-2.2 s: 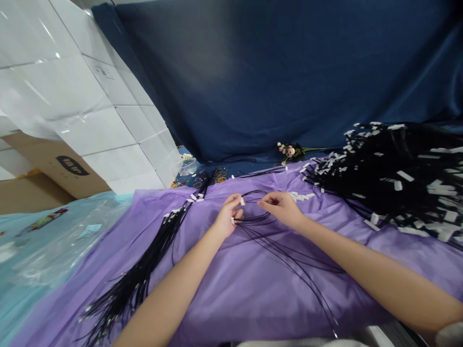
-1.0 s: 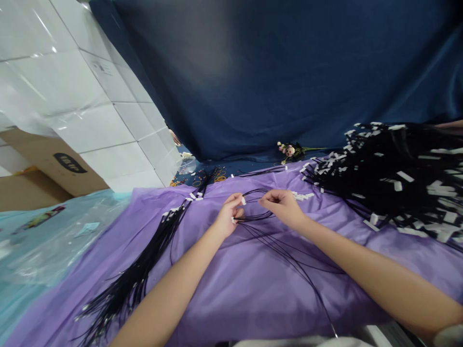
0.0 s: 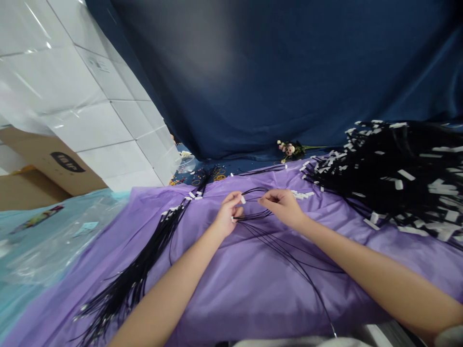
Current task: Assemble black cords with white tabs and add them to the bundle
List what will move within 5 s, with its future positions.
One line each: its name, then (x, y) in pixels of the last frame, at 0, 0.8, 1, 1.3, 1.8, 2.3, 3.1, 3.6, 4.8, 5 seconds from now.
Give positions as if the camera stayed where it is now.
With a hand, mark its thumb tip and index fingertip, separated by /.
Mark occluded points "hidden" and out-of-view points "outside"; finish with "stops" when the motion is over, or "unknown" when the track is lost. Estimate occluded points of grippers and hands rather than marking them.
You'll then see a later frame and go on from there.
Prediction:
black cord set with white tabs: (255, 216) (254, 220) (255, 222) (254, 222) (246, 202) (239, 197) (233, 201) (235, 202) (248, 211) (255, 222)
left hand: (242, 196)/(241, 198) (245, 197)/(244, 199) (247, 197)/(245, 200) (248, 196)/(245, 200) (226, 187)/(226, 193) (222, 188)/(223, 190) (218, 190)/(223, 190) (219, 190)/(223, 191) (228, 191)/(227, 195) (242, 196)/(241, 196)
right hand: (260, 200)/(265, 206) (257, 204)/(254, 204) (257, 206)/(253, 206) (257, 206)/(252, 207) (260, 203)/(260, 203) (251, 227)/(247, 222) (251, 239)/(244, 237) (251, 243)/(244, 244) (272, 187)/(267, 188) (256, 207)/(256, 209)

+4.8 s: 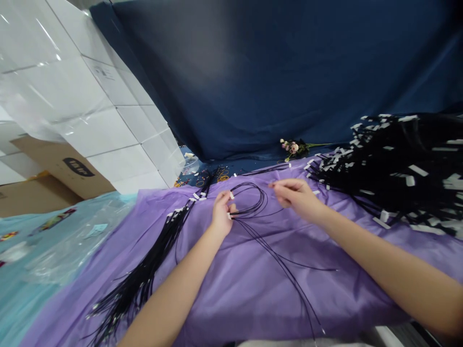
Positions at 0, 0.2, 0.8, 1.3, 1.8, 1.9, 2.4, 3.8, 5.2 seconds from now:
black cord set with white tabs: (252, 211) (259, 222) (261, 225) (261, 225) (261, 227) (261, 227) (262, 228) (256, 220) (250, 209)
left hand: (232, 191)/(230, 195) (246, 196)/(245, 196) (250, 200)/(249, 199) (251, 200)/(250, 201) (251, 200)/(251, 204) (251, 200)/(251, 204) (253, 201)/(251, 203) (243, 195)/(242, 200) (232, 190)/(232, 198)
right hand: (275, 186)/(270, 187) (260, 206)/(260, 208) (260, 209)/(259, 212) (262, 208)/(263, 211) (265, 210)/(266, 215) (264, 210)/(266, 215) (265, 212)/(262, 214) (264, 205)/(258, 202) (256, 215)/(252, 216)

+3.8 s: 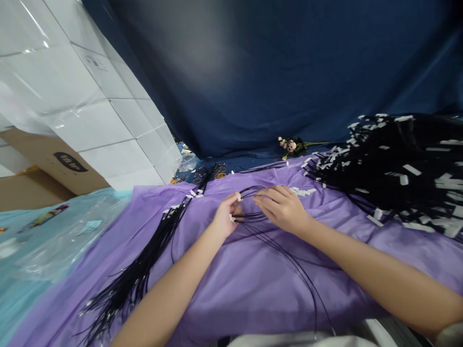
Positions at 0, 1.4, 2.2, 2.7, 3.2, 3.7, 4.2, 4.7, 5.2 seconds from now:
black cord set with white tabs: (253, 217) (247, 206) (246, 204) (247, 205) (251, 214) (254, 221) (255, 222) stops
left hand: (240, 192)/(239, 197) (230, 187)/(229, 195) (226, 187)/(228, 193) (226, 189)/(228, 193) (235, 190)/(234, 193) (245, 195)/(245, 194) (247, 197)/(246, 195) (248, 197)/(248, 197) (250, 197)/(248, 203)
right hand: (261, 203)/(255, 200) (253, 212)/(249, 214) (250, 237)/(249, 227) (282, 173)/(278, 179) (263, 197)/(265, 204) (255, 210)/(260, 216) (256, 210)/(259, 215) (261, 209)/(264, 218) (267, 210)/(264, 214)

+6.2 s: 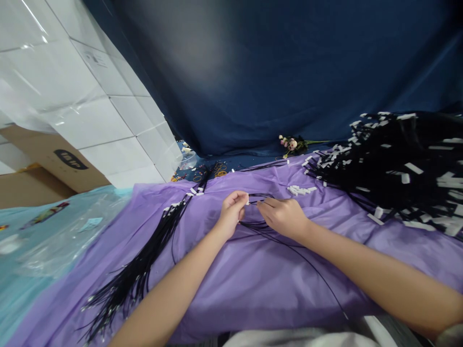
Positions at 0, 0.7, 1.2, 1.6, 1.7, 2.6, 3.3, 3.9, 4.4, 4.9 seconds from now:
black cord set with white tabs: (257, 223) (257, 224) (253, 211) (225, 187) (225, 184) (251, 174) (251, 176) (254, 176) (257, 177) (261, 175)
left hand: (249, 195)/(248, 199) (251, 196)/(249, 198) (233, 188)/(233, 191) (206, 178)/(211, 178) (206, 174)/(212, 174) (232, 173)/(233, 175) (230, 174)/(234, 173) (236, 176)/(238, 176) (242, 176)/(244, 174) (245, 175)/(247, 174)
right hand: (264, 207)/(262, 210) (263, 208)/(261, 211) (266, 195)/(262, 189) (253, 225)/(247, 217) (254, 224)/(249, 218) (290, 196)/(284, 194) (289, 194)/(282, 195) (288, 182)/(286, 192) (290, 176)/(287, 181) (308, 166)/(306, 167)

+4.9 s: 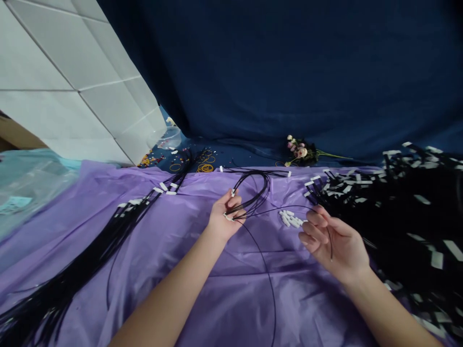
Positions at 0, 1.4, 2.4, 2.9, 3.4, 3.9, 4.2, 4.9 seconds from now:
black cord set with white tabs: (253, 202) (282, 238) (289, 239) (289, 242) stops
left hand: (233, 191)/(235, 193) (265, 204)/(261, 210) (270, 206)/(269, 208) (272, 207)/(271, 211) stops
right hand: (322, 216)/(318, 215) (292, 233)/(288, 234) (297, 218)/(297, 222) (296, 224)/(294, 228) (292, 225)/(291, 228) stops

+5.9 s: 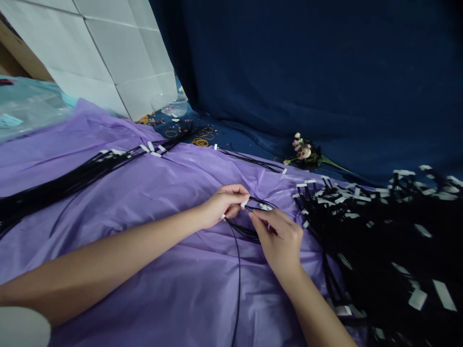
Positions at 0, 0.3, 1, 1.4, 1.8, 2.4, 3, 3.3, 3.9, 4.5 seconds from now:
black cord set with white tabs: (247, 232) (246, 231) (249, 208) (249, 209) (251, 220) (252, 222) (251, 226) (251, 226) (249, 230) (247, 233)
left hand: (251, 197)/(247, 200) (251, 198)/(245, 200) (233, 180)/(234, 185) (234, 180)/(235, 186) (241, 186)/(237, 192) (243, 185)/(243, 185) (244, 186)/(244, 187) (245, 186)/(245, 187) (246, 187)/(248, 188) (252, 197)/(252, 199)
right hand: (256, 216)/(252, 215) (252, 217)/(250, 218) (247, 227)/(239, 222) (244, 224)/(240, 221) (310, 202)/(301, 203) (271, 208)/(272, 216) (263, 211)/(264, 218) (264, 210)/(265, 220) (258, 215)/(259, 219) (258, 216)/(258, 215)

